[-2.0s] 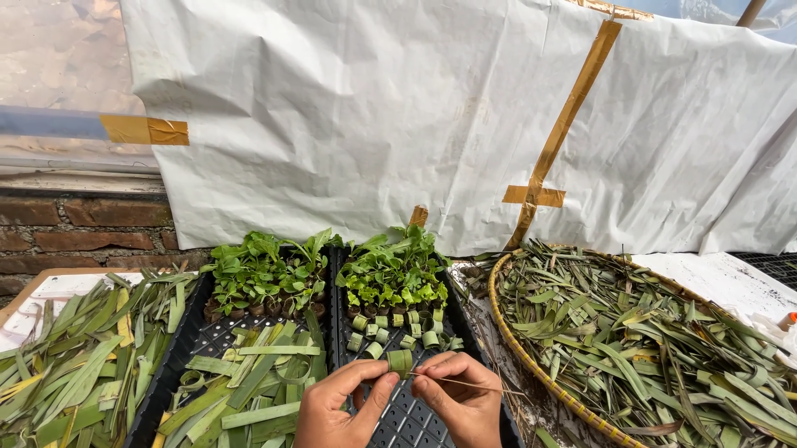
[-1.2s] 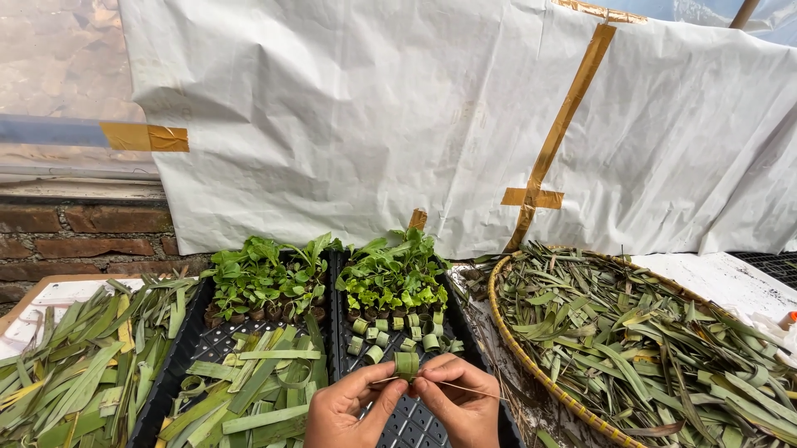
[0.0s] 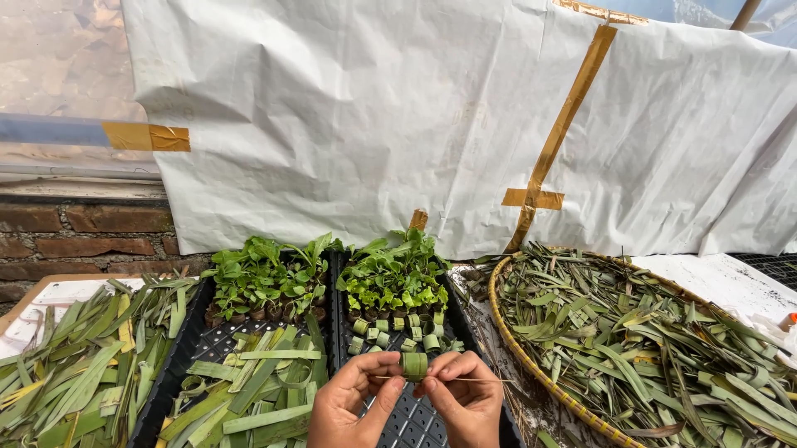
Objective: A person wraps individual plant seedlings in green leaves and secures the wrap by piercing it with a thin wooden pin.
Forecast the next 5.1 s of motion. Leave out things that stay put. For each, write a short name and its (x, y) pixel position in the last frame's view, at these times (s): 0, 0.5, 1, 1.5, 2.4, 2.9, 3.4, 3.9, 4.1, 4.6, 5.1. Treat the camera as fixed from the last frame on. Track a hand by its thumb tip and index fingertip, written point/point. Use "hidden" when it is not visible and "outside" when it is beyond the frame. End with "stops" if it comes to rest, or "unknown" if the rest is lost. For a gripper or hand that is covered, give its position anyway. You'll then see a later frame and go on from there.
thin wooden pin: (448, 381) (444, 385) (452, 400) (444, 387) (427, 369) hidden hidden hidden hidden hidden hidden
left hand: (401, 380)/(400, 357) (408, 382)/(395, 363) (415, 391)/(387, 413) (407, 391)/(372, 404) (393, 373)/(390, 361) (392, 377)/(392, 357) (397, 377)/(405, 374) (405, 389)/(407, 387) (403, 387)/(410, 382) (402, 380)/(407, 373) (402, 379)/(406, 373)
right hand: (426, 380)/(441, 379) (424, 384)/(436, 386) (424, 388)/(440, 392) (430, 389)/(438, 384) (435, 359)/(416, 349) (416, 373)/(419, 362) (416, 382)/(411, 368) (420, 389)/(410, 382) (418, 379)/(414, 369) (414, 375)/(419, 364) (413, 379)/(424, 360)

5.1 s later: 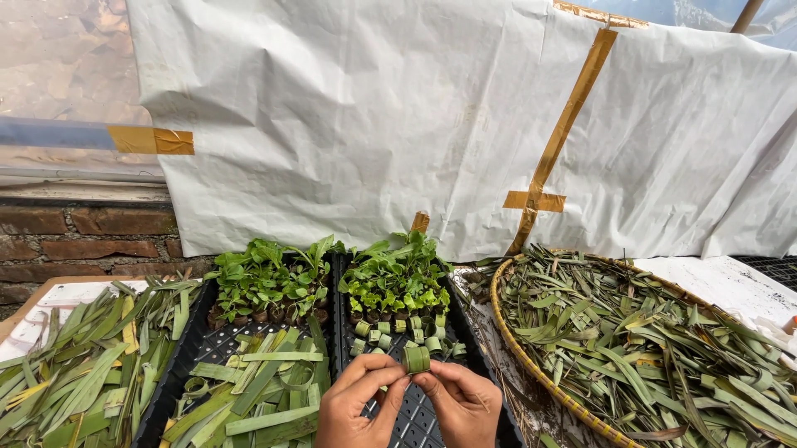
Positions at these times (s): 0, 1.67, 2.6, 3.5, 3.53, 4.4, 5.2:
green leaf strip wrap: (416, 360) (432, 392) (368, 402) (356, 376) (358, 376) (403, 372) (403, 384)
thin wooden pin: hidden (457, 375) (388, 381) (374, 399) (376, 403) (442, 365) (443, 350)
long flat green leaf strip: (271, 419) (271, 419) (275, 423) (247, 393) stops
left hand: (405, 380)/(410, 374) (422, 416)/(429, 398) (305, 443)/(305, 427) (346, 403)/(332, 419) (344, 402)/(339, 406) (389, 393)/(387, 380) (384, 389)/(390, 388)
right hand: (416, 380)/(427, 361) (443, 365)/(426, 349) (411, 382)/(420, 400) (374, 375)/(370, 356) (375, 375)/(370, 358) (409, 367)/(400, 371) (407, 377)/(419, 394)

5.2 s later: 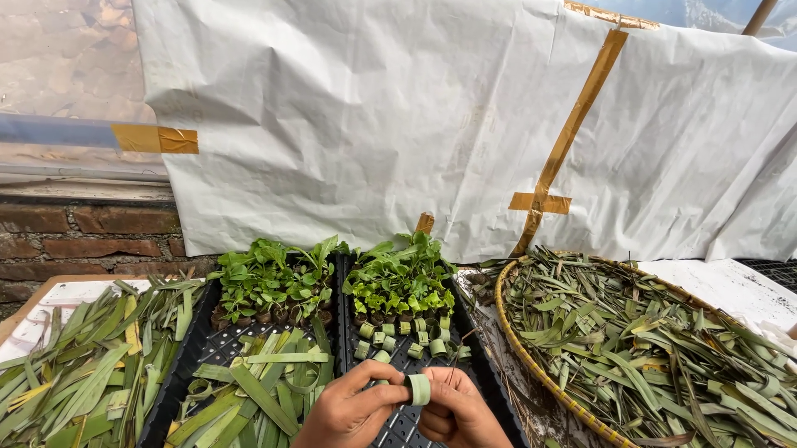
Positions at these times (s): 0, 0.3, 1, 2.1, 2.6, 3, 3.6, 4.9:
green leaf strip wrap: (418, 389) (397, 375) (408, 375) (419, 372) (391, 382) (400, 420) (411, 389) (401, 375)
thin wooden pin: (457, 355) (472, 374) (471, 382) (457, 343) (462, 355) (466, 365) (472, 380) (433, 415)
left hand: (400, 395)/(407, 394) (400, 392)/(396, 380) (407, 398)/(406, 384) (405, 389)/(412, 377) (385, 389)/(381, 390) (398, 427)/(397, 427) (404, 394)/(416, 383) (401, 383)/(408, 378)
right hand: (421, 381)/(433, 398) (418, 377)/(410, 372) (420, 380)/(414, 387) (426, 368)/(441, 381) (414, 371)/(417, 361) (402, 434)/(388, 405) (406, 402)/(404, 372) (399, 382)/(402, 387)

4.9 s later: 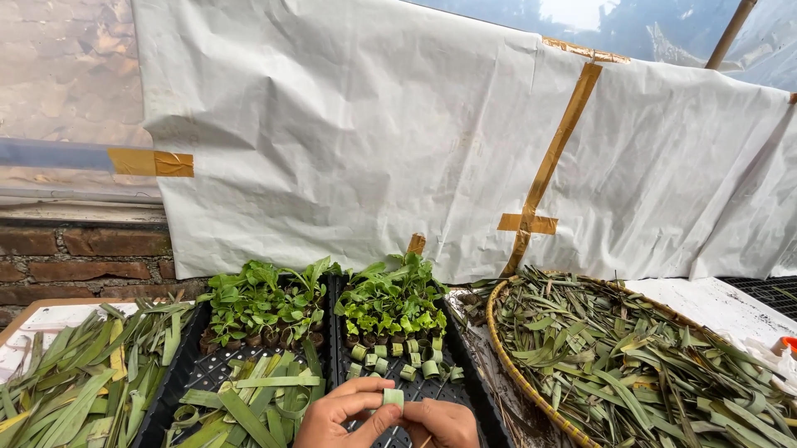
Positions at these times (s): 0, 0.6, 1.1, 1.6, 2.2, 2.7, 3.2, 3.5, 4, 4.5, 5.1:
green leaf strip wrap: (394, 399) (403, 398) (408, 400) (399, 397) (418, 427) (417, 431) (427, 401) (422, 406) (421, 411) (407, 399) (410, 393)
thin wooden pin: (426, 441) (444, 443) (438, 441) (444, 426) (459, 400) (466, 392) (471, 399) (472, 398) (474, 401) (453, 440) (461, 386)
left hand: (393, 408)/(401, 403) (399, 398)/(409, 408) (407, 400)/(423, 393) (403, 401)/(415, 420) (403, 428)/(415, 399) (408, 429)/(418, 422) (436, 444)/(409, 407) (418, 425)/(420, 416) (416, 430)/(415, 422) (406, 406)/(415, 405) (413, 407)/(409, 402)
right hand: (392, 407)/(395, 412) (416, 395)/(416, 399) (416, 397)/(418, 403) (403, 412)/(408, 406) (426, 438)/(428, 441) (428, 437)/(427, 444) (429, 409)/(432, 420) (425, 418)/(426, 423) (428, 418)/(422, 424) (405, 416)/(407, 416) (411, 396)/(414, 404)

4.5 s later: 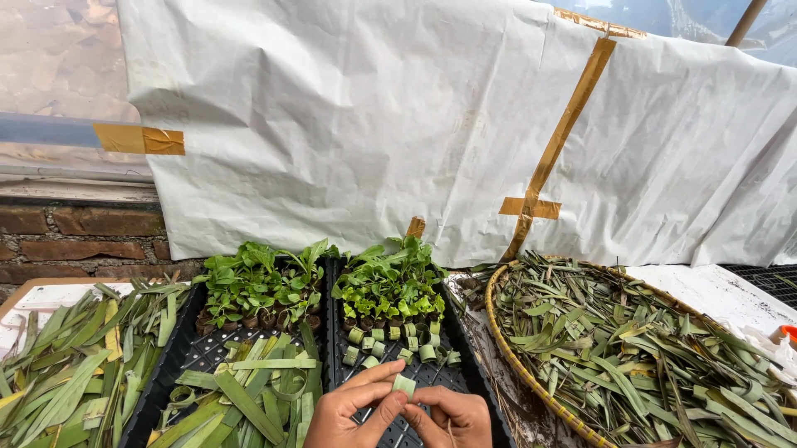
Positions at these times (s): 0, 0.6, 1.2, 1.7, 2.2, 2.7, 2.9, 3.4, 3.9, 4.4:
green leaf strip wrap: (403, 387) (407, 380) (397, 378) (375, 356) (404, 338) (405, 345) (415, 349) (420, 346) (435, 370) (449, 363)
thin wooden pin: (450, 428) (458, 374) (436, 362) (403, 375) (427, 369) (416, 386) (421, 384) (444, 362) (482, 381) (490, 375)
left hand: (402, 394)/(411, 394) (410, 395)/(406, 390) (401, 397)/(395, 400) (388, 371)/(387, 369) (414, 356)/(418, 351) (414, 364)/(414, 364) (421, 368)/(422, 367) (428, 364)/(430, 365) (437, 389)/(434, 386) (438, 383)/(438, 362)
right hand: (401, 403)/(403, 404) (408, 383)/(410, 391) (410, 368)/(410, 361) (419, 386)/(409, 384) (447, 376)/(433, 381) (410, 411)/(406, 401) (412, 399)/(414, 393) (449, 374)/(436, 371) (443, 382)/(438, 377) (460, 374)/(455, 382)

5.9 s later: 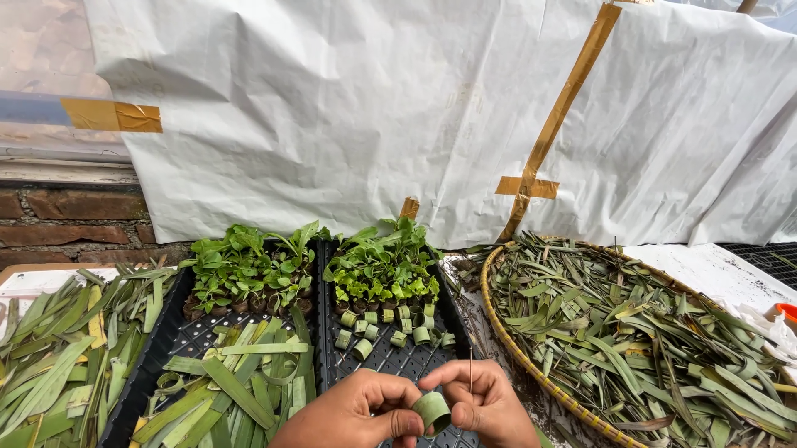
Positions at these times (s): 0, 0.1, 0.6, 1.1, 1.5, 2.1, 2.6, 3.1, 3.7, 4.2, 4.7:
green leaf strip wrap: (431, 411) (431, 416) (439, 409) (428, 370) (428, 375) (417, 342) (417, 337) (420, 346) (429, 351) (426, 354) (415, 354)
thin wooden pin: (471, 375) (473, 379) (483, 376) (476, 368) (485, 383) (455, 365) (453, 373) (474, 396) (480, 357) (476, 357) (442, 387)
left hand: (422, 419)/(422, 433) (427, 430)/(423, 436) (440, 435)/(442, 435) (427, 386)/(420, 402) (432, 389)/(420, 404) (425, 355)/(413, 374) (425, 350)/(421, 368) (426, 360)/(424, 371) (437, 370)/(425, 374) (432, 373)/(423, 378) (413, 352)/(430, 368)
right hand: (456, 411)/(423, 385) (454, 417)/(423, 400) (460, 397)/(428, 394) (446, 373)/(424, 348) (445, 373)/(435, 362) (465, 395)/(459, 348) (440, 366)/(437, 336) (440, 362)/(437, 348) (443, 358)/(437, 354) (438, 361)/(432, 354) (424, 362)/(423, 360)

